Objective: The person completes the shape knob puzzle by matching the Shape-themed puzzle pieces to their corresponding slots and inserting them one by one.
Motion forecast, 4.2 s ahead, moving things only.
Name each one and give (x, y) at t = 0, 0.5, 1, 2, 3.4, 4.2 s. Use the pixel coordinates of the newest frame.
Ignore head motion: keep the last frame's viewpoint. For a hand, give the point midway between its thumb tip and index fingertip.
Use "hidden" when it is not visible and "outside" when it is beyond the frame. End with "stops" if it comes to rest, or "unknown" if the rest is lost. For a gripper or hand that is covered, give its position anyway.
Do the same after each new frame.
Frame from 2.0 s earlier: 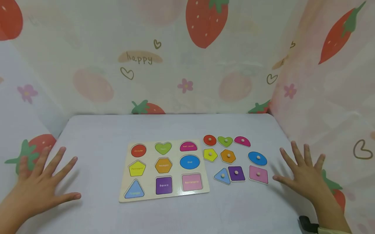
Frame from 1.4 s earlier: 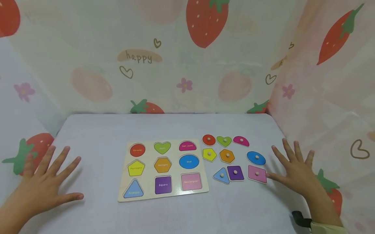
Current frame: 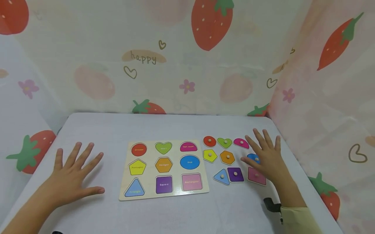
red circle puzzle piece: (210, 141) (210, 141) (210, 141) (210, 141) (209, 139) (188, 134)
left hand: (108, 168) (117, 167) (125, 166) (129, 176) (129, 179) (129, 179)
right hand: (238, 146) (229, 140) unknown

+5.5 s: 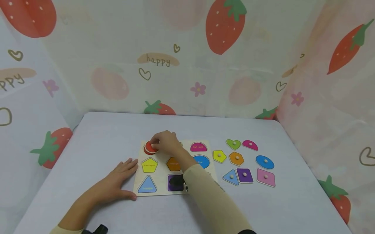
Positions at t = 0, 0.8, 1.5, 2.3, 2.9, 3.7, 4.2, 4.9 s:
right hand: (152, 142) (150, 144) (150, 144) (172, 140) (193, 140) (225, 131) (230, 137) (229, 140)

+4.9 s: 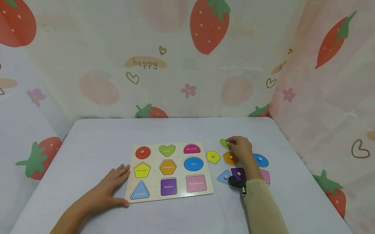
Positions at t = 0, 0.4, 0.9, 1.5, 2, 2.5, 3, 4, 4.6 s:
green heart puzzle piece: (227, 144) (225, 142) (218, 139) (194, 140) (178, 143) (167, 149) stops
right hand: (222, 140) (222, 138) (215, 136) (193, 137) (177, 139) (169, 144) (165, 146) (166, 147) (169, 145)

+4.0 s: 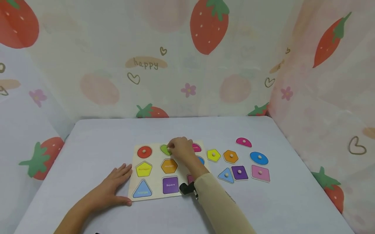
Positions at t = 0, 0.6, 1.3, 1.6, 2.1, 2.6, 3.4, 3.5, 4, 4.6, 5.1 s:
magenta semicircle puzzle piece: (244, 142) (244, 142) (244, 142) (244, 142) (244, 142) (244, 142) (244, 141) (244, 140) (241, 135) (230, 134) (209, 135)
right hand: (167, 146) (170, 144) (191, 143) (199, 141) (225, 131) (240, 136) (238, 139) (238, 138) (236, 133) (225, 132) (205, 133)

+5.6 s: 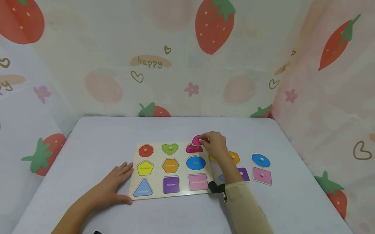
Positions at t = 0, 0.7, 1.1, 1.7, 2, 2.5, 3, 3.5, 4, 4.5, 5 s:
magenta semicircle puzzle piece: (199, 140) (194, 148) stops
yellow pentagon puzzle piece: (212, 158) (212, 158) (212, 158) (212, 158) (212, 158) (212, 158) (212, 158) (212, 158) (217, 156) (217, 156) (213, 147)
right hand: (196, 138) (190, 143) (191, 144) (191, 144) (191, 144) (198, 149) (208, 148) (210, 152) (210, 152) (211, 152) (206, 146)

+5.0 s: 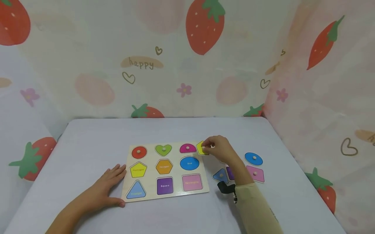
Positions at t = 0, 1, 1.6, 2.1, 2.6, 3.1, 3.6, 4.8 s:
yellow pentagon puzzle piece: (203, 148) (157, 154) (140, 165) (137, 169) stops
right hand: (199, 146) (157, 151) (142, 160) (138, 163) (138, 164) (138, 164) (139, 162) (187, 146)

